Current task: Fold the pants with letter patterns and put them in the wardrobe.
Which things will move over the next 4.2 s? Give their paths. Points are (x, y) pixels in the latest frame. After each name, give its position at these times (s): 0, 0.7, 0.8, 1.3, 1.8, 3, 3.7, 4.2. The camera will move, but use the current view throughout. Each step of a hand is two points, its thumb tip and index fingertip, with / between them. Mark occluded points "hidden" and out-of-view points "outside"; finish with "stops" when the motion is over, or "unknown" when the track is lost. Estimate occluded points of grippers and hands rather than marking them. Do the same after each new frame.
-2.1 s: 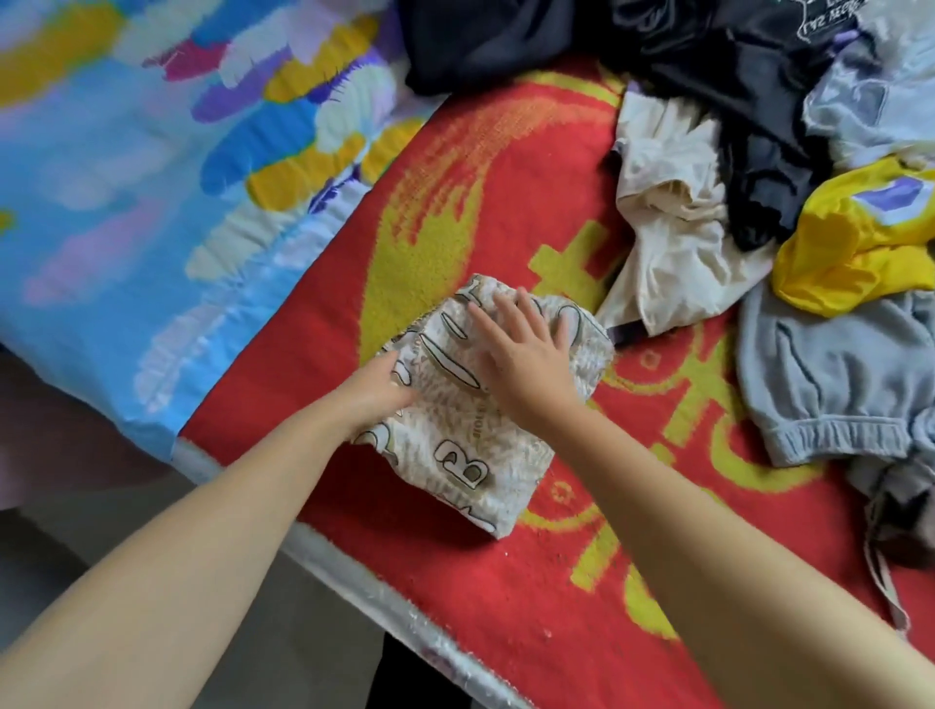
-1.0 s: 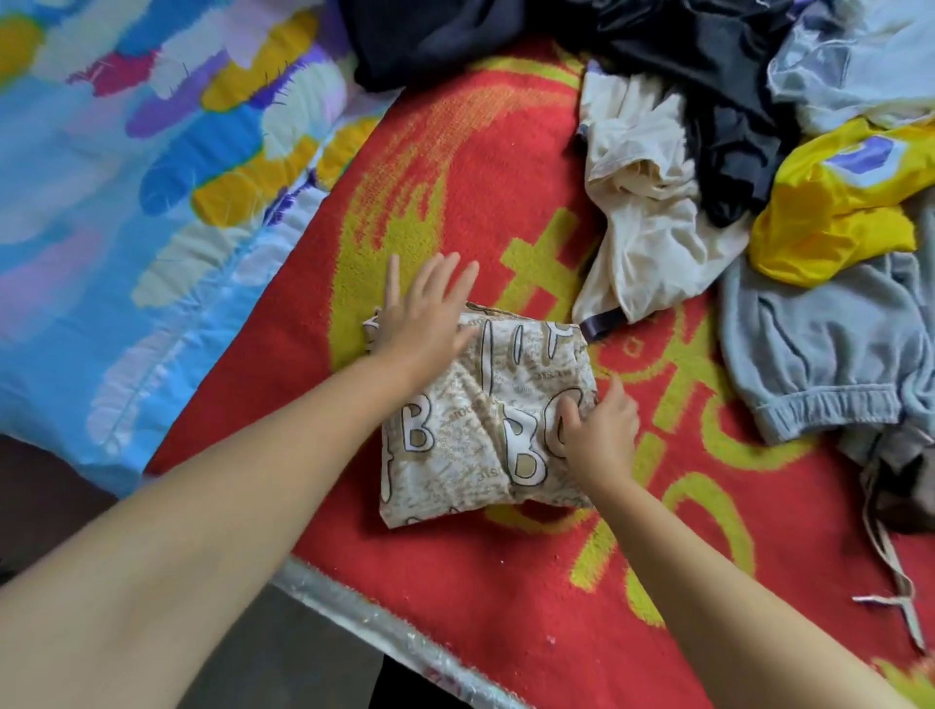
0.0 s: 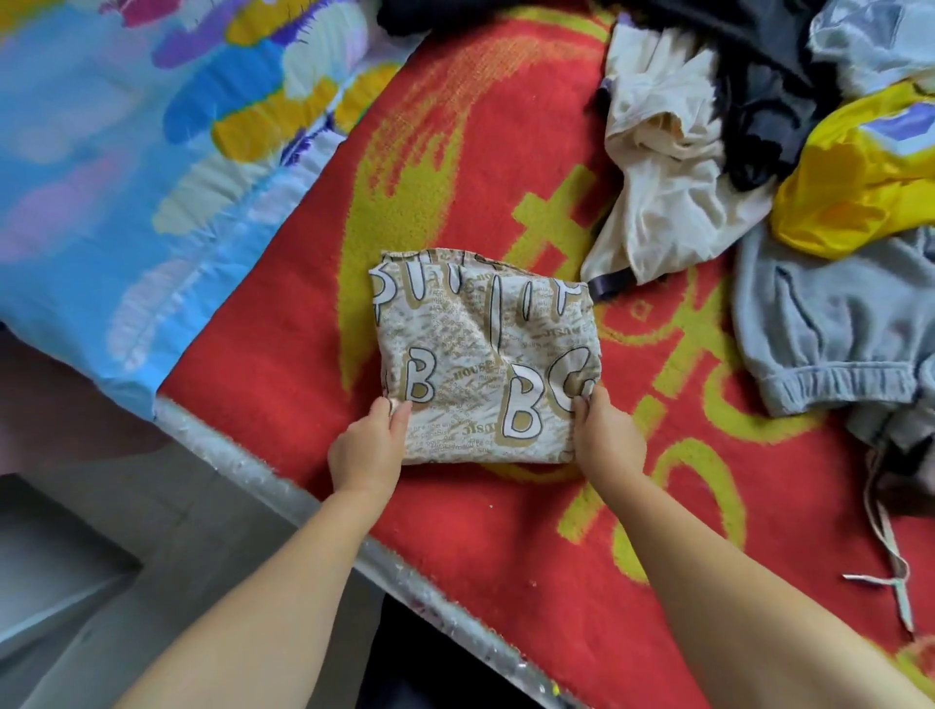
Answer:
beige pants with letter patterns: (486, 363) (485, 365) (488, 363) (487, 357) (461, 404) outside outside outside
left hand: (400, 401)/(385, 423) (437, 314)/(418, 270) (445, 324)/(423, 273) (435, 425)/(467, 362) (375, 438)/(429, 360) unknown
right hand: (582, 395)/(594, 406) (526, 316)/(536, 279) (529, 318)/(537, 278) (517, 420)/(492, 363) (534, 415)/(458, 364) unknown

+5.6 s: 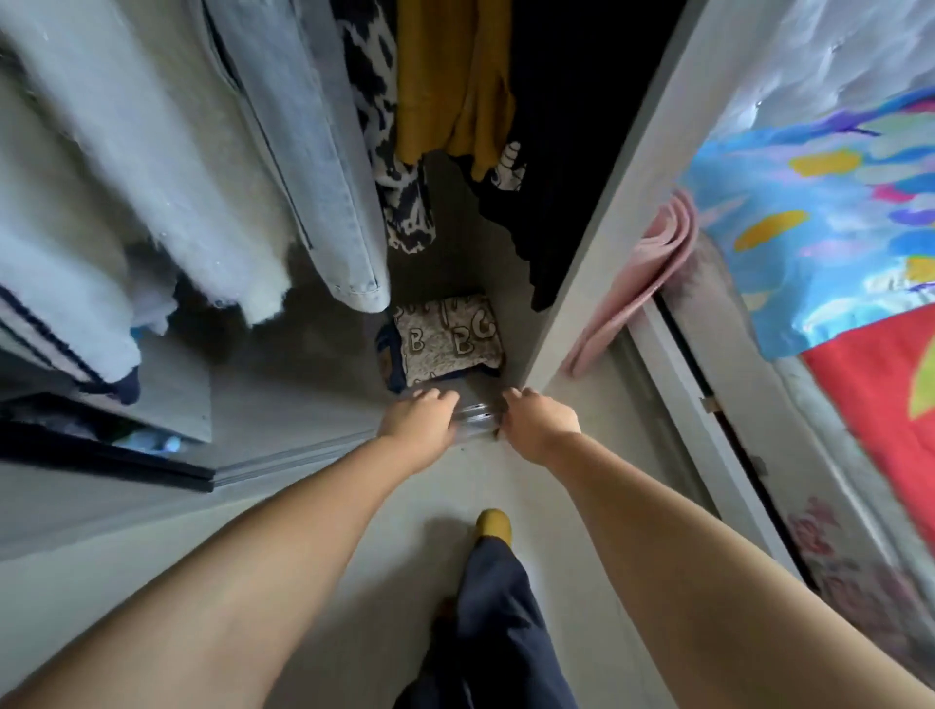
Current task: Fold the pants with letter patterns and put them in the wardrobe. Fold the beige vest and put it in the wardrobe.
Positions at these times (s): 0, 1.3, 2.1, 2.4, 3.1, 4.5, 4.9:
left hand: (452, 414)/(452, 395) outside outside outside outside outside outside
right hand: (506, 407)/(507, 391) outside outside outside outside unknown

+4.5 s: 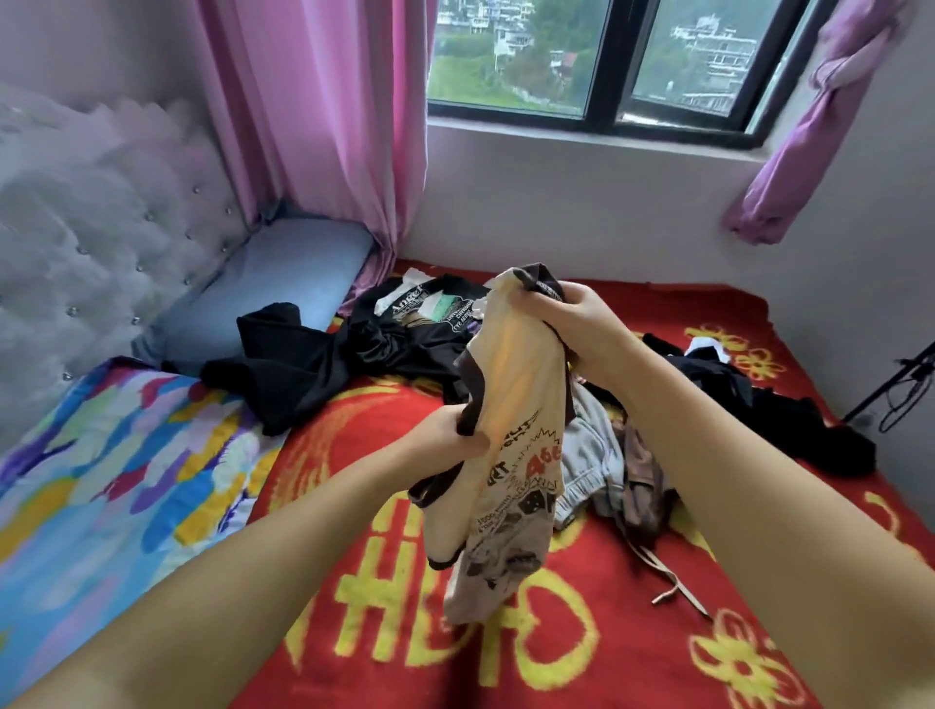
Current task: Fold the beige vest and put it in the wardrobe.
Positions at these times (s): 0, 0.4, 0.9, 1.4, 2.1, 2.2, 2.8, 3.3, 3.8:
beige vest with dark trim: (508, 446) (494, 449) (462, 448) (459, 423) (548, 663) (531, 653) (444, 531) (434, 548) (441, 585)
left hand: (484, 445)/(485, 445) (412, 416)/(398, 419) (351, 337)/(354, 332) (355, 259)/(337, 286) (329, 505)/(272, 513) (323, 469)/(290, 478) (373, 382)/(367, 391) (377, 479)/(371, 469) (348, 651)/(324, 647)
right hand: (510, 294)/(511, 308) (607, 260)/(605, 257) (575, 363)/(565, 351) (631, 276)/(615, 289) (812, 414)/(746, 412) (798, 385)/(735, 376) (526, 382)/(524, 396) (480, 480)/(494, 466) (540, 613)/(561, 598)

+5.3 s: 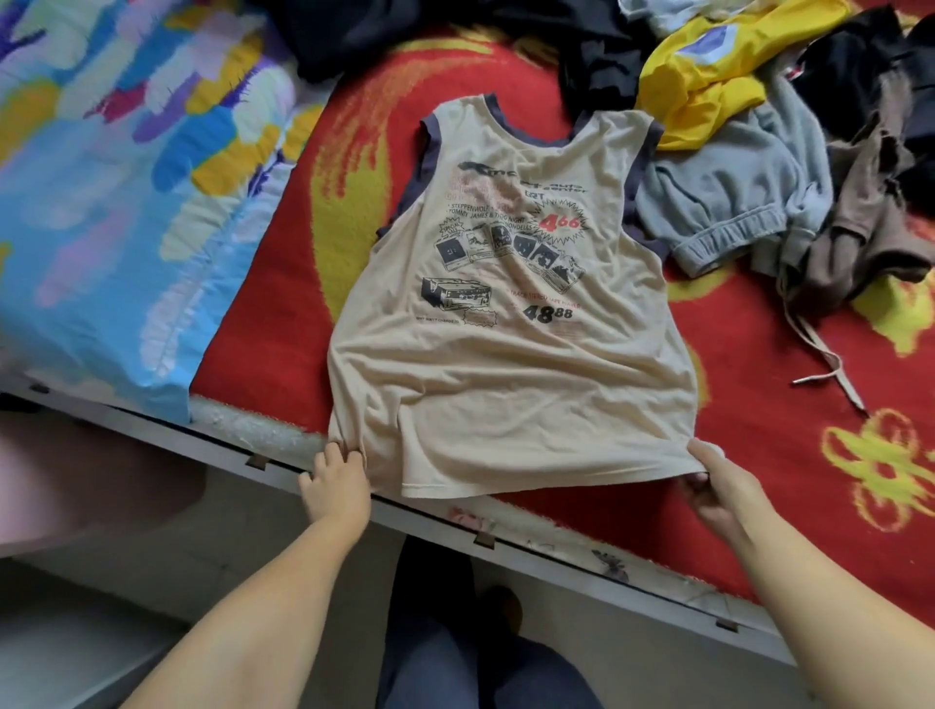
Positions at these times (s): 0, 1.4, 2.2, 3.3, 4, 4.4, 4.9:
beige vest with dark trim: (514, 307) outside (577, 7) (512, 175) (511, 220) (493, 241) (450, 225)
left hand: (359, 470)/(354, 456) outside (79, 16)/(107, 18) (318, 42)/(315, 35) (364, 253)/(346, 269) (331, 278)/(320, 290) (307, 267)/(290, 272)
right hand: (684, 446)/(691, 448) outside outside (725, 71)/(744, 62) (589, 307)/(579, 321) (627, 311)/(634, 323) (561, 187)/(566, 176)

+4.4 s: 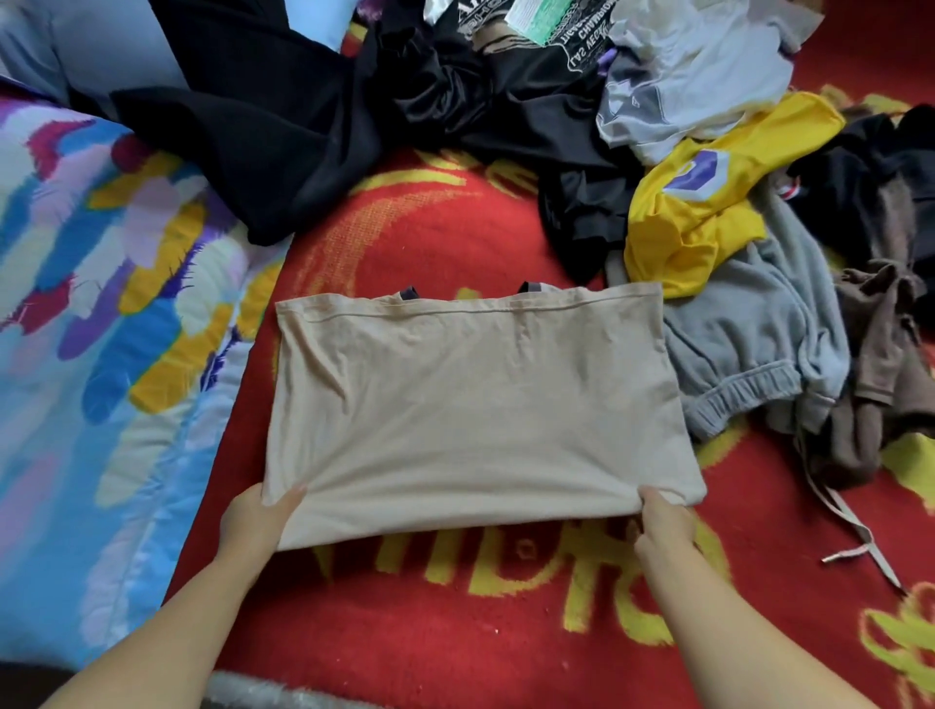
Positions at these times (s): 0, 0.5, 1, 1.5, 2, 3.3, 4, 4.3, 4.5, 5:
beige vest with dark trim: (482, 414) (434, 439) (349, 442) (355, 446) (346, 488) (466, 454) (460, 491) (466, 456) (463, 455) (461, 450)
left hand: (304, 483)/(292, 493) (274, 488)/(255, 485) (253, 520)/(231, 512) (291, 527)/(288, 532) (178, 438)/(169, 442) (388, 555)/(416, 520) (367, 462)/(381, 472) (422, 392)/(427, 352) (436, 541)/(450, 468) (398, 483)/(449, 438)
right hand: (636, 489)/(643, 494) (558, 411)/(562, 394) (348, 532)/(343, 499) (435, 521)/(448, 522) (491, 404)/(499, 409) (541, 569)/(512, 514) (566, 484)/(555, 494) (546, 423)/(545, 386) (486, 554)/(482, 484) (517, 498)/(493, 442)

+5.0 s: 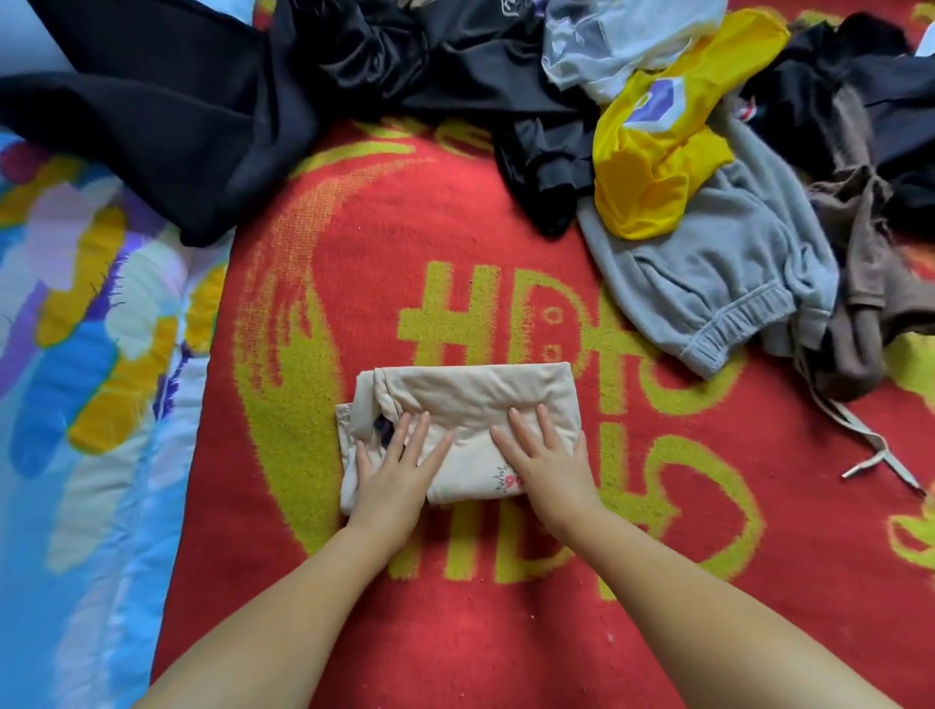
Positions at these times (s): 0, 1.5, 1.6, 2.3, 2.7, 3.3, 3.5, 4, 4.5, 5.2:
beige vest with dark trim: (460, 434) outside hidden hidden hidden outside outside outside outside outside
right hand: (529, 473)/(494, 420) outside unknown

